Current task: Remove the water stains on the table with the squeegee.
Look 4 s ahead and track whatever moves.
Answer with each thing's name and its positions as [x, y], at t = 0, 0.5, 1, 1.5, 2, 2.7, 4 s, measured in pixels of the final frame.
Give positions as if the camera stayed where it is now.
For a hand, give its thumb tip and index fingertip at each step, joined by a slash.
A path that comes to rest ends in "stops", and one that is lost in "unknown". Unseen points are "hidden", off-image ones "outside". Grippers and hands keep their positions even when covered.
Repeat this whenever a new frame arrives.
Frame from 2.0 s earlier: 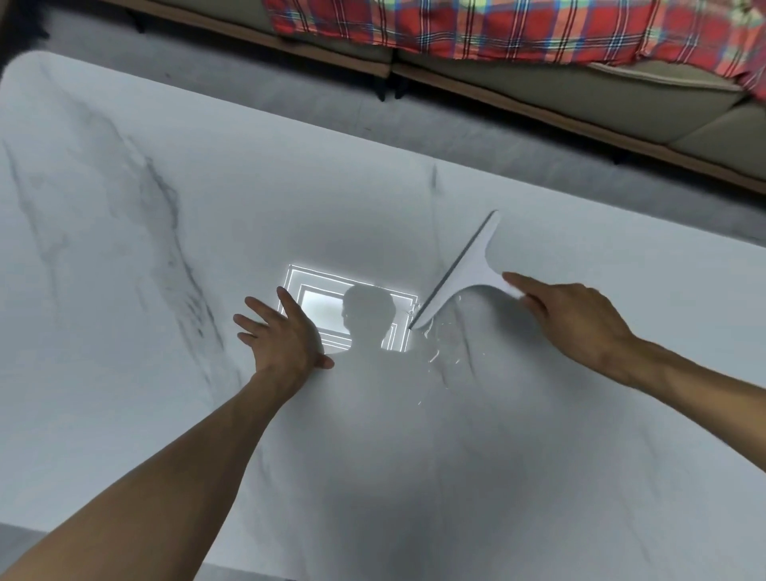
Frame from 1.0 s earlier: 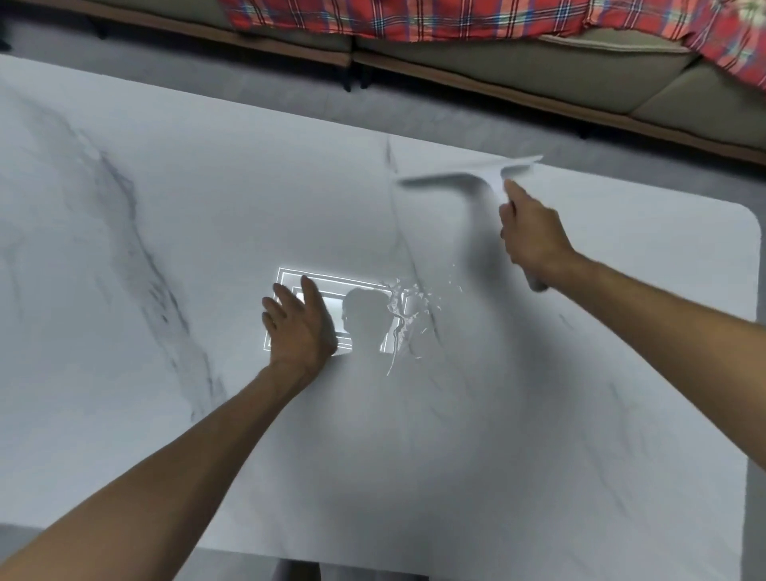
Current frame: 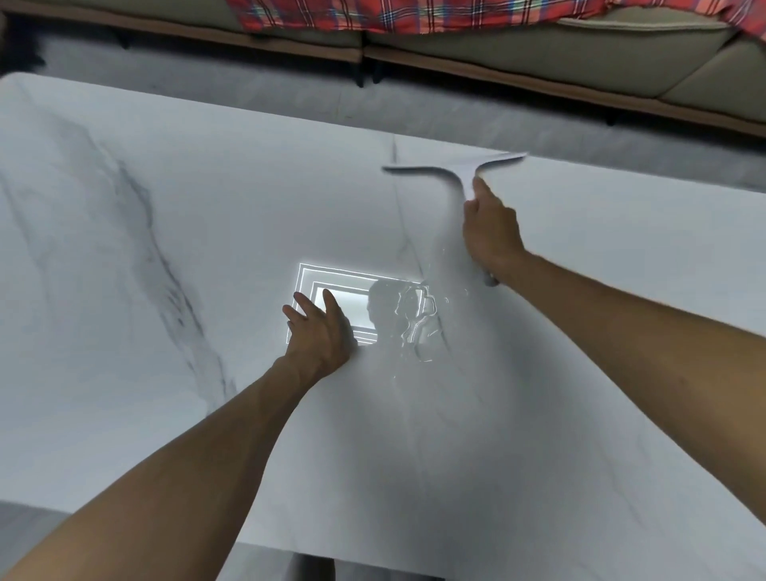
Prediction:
white squeegee: [467, 175] [512, 322] [529, 192] [523, 346] [385, 388] [168, 546] [453, 493]
left hand: [310, 356]/[307, 337] [319, 334]/[318, 306] [339, 352]/[326, 325] [326, 370]/[322, 359] [257, 487]/[268, 470] [103, 544]/[129, 549] [309, 511]/[306, 482]
right hand: [475, 203]/[476, 178] [571, 347]/[542, 318] [542, 215]/[537, 193] [543, 366]/[531, 334] [413, 424]/[401, 386] [200, 540]/[184, 520] [503, 510]/[478, 478]

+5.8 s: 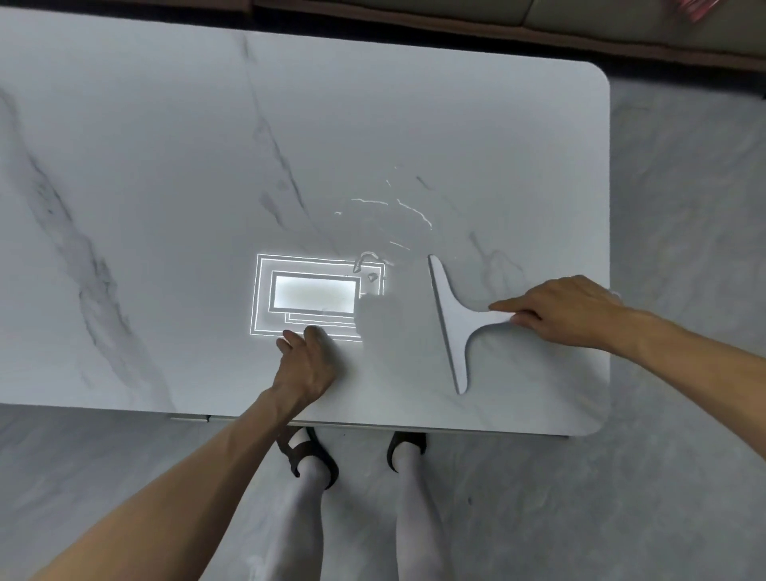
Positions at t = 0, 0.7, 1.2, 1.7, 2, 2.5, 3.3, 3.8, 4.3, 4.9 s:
white squeegee: [470, 320] [317, 355] [443, 248] [249, 365] [306, 248] [454, 152] [467, 139] [468, 65] [546, 62] [561, 138]
left hand: [319, 388]/[306, 366] [252, 352]/[247, 328] [290, 300]/[290, 309] [188, 307]/[195, 319] [224, 285]/[222, 276] [354, 243]/[304, 201] [371, 232]/[311, 192] [322, 184]/[300, 188] [396, 199]/[364, 186] [396, 194]/[379, 194]
right hand: [512, 310]/[489, 300] [351, 336]/[342, 330] [484, 237]/[471, 241] [276, 341]/[269, 336] [336, 232]/[330, 232] [491, 134]/[480, 142] [506, 147]/[490, 133] [486, 83]/[480, 73] [564, 73]/[555, 60] [582, 138]/[569, 128]

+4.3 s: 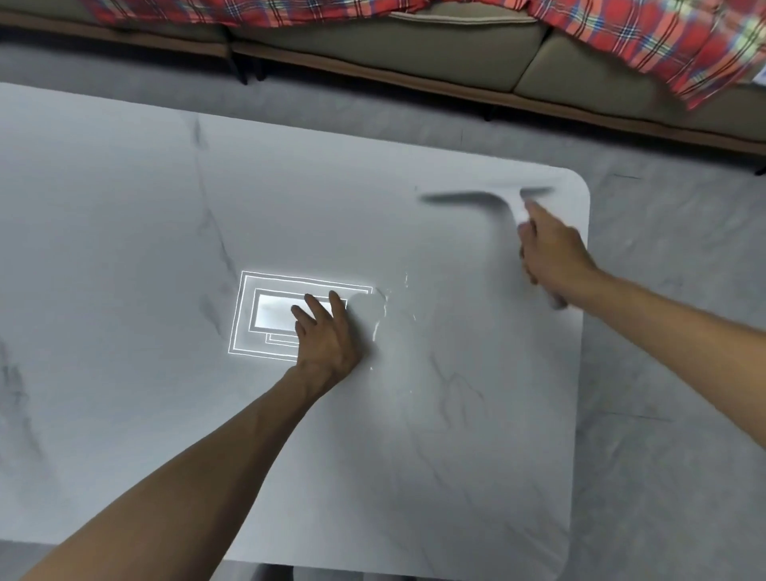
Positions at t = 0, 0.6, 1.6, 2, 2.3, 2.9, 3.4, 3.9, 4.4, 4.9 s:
white squeegee: [512, 198] [523, 285] [584, 200] [521, 321] [466, 221] [465, 401] [383, 347] [473, 455] [350, 535] [441, 537]
left hand: [345, 318]/[314, 296] [344, 317]/[329, 306] [340, 353]/[333, 350] [345, 342]/[329, 340] [320, 341]/[309, 313] [298, 469]/[286, 419] [310, 461]/[294, 412] [287, 461]/[282, 436] [290, 522]/[282, 483] [293, 516]/[286, 499]
right hand: [530, 216]/[523, 194] [543, 294]/[534, 272] [590, 226]/[581, 217] [525, 340]/[520, 318] [471, 243]/[466, 238] [509, 440]/[495, 410] [408, 384]/[397, 355] [527, 479]/[501, 446] [404, 539]/[381, 513] [495, 546]/[467, 516]

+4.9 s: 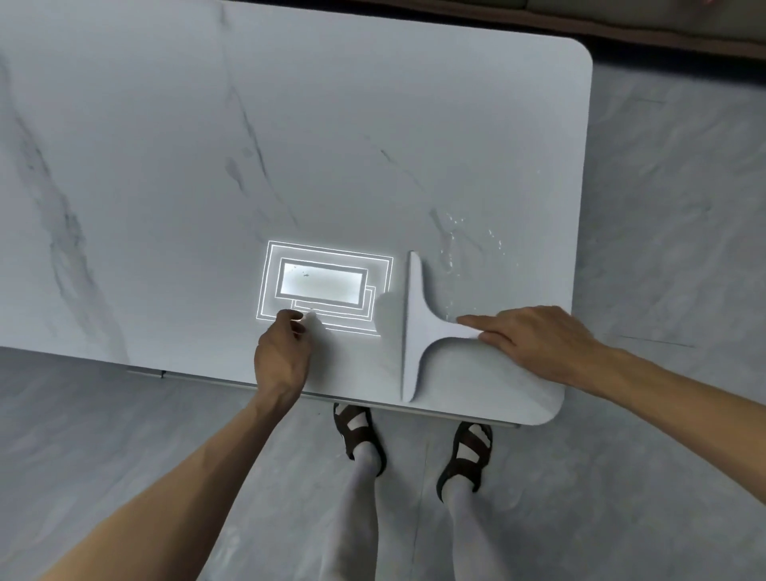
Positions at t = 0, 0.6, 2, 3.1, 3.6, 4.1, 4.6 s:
white squeegee: [434, 328] [314, 313] [539, 345] [511, 256] [514, 115] [567, 240] [568, 243]
left hand: [304, 325]/[299, 316] [245, 334]/[249, 334] [384, 360]/[368, 340] [415, 345]/[412, 326] [423, 301]/[394, 264] [426, 298]/[395, 263] [424, 305]/[389, 269]
right hand: [483, 330]/[458, 312] [352, 316]/[336, 303] [596, 345]/[571, 333] [567, 269]/[547, 255] [528, 142]/[524, 114] [594, 269]/[588, 238] [574, 283]/[575, 254]

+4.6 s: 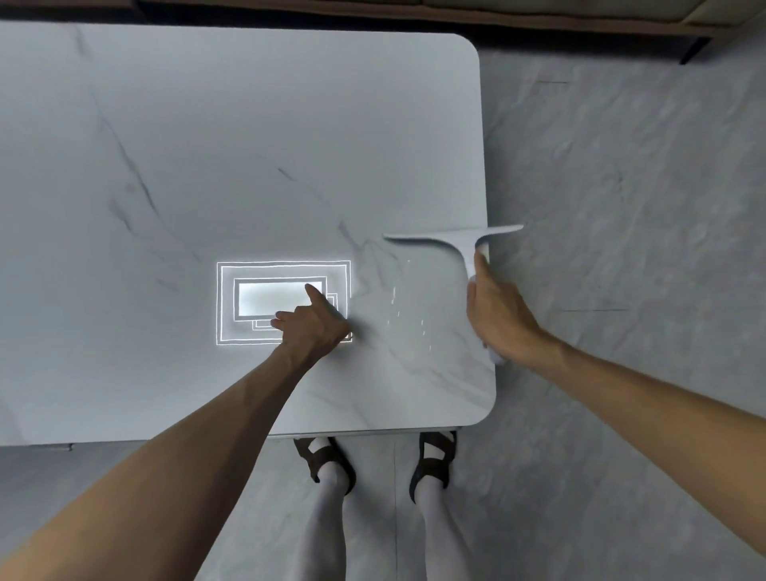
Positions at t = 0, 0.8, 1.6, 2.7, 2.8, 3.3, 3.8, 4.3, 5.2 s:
white squeegee: [466, 244] [387, 298] [520, 268] [431, 336] [450, 333] [311, 360] [526, 276] [410, 412] [503, 363]
left hand: [343, 324]/[304, 292] [368, 370]/[334, 340] [378, 370]/[349, 336] [311, 405]/[305, 388] [304, 394]/[304, 387] [282, 409]/[268, 395] [415, 393]/[389, 370] [354, 413]/[332, 396] [382, 393]/[365, 383]
right hand: [476, 284]/[476, 254] [431, 289]/[418, 288] [575, 262]/[562, 263] [486, 331]/[470, 325] [499, 329]/[483, 322] [357, 342]/[345, 335] [580, 280]/[562, 275] [450, 390]/[431, 381] [544, 340]/[527, 344]

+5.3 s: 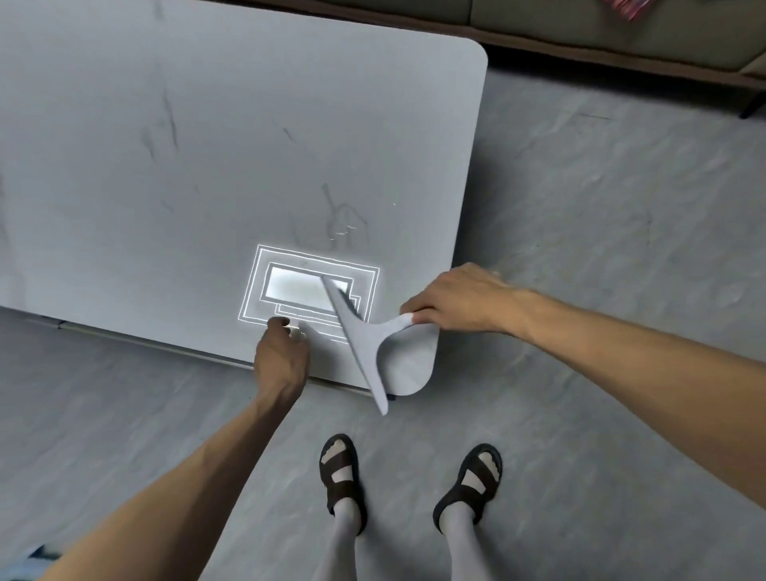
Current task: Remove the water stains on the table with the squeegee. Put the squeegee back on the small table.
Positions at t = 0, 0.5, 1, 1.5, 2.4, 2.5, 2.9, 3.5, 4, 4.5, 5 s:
white squeegee: [375, 333] [330, 258] [499, 250] [451, 245] [280, 346] [333, 343] [521, 313] [422, 274] hidden hidden hidden
left hand: [292, 328]/[281, 321] [280, 322]/[276, 311] [354, 312]/[351, 300] [357, 324]/[350, 306] [251, 356]/[250, 345] [279, 360]/[274, 340] [387, 365]/[371, 342] [333, 399]/[334, 392] unknown
right hand: [402, 314]/[391, 315] [367, 246]/[359, 244] [545, 254]/[544, 267] [479, 274]/[468, 259] [326, 341]/[311, 333] [375, 336]/[356, 328] [557, 310]/[547, 308] [468, 295]/[465, 320] unknown

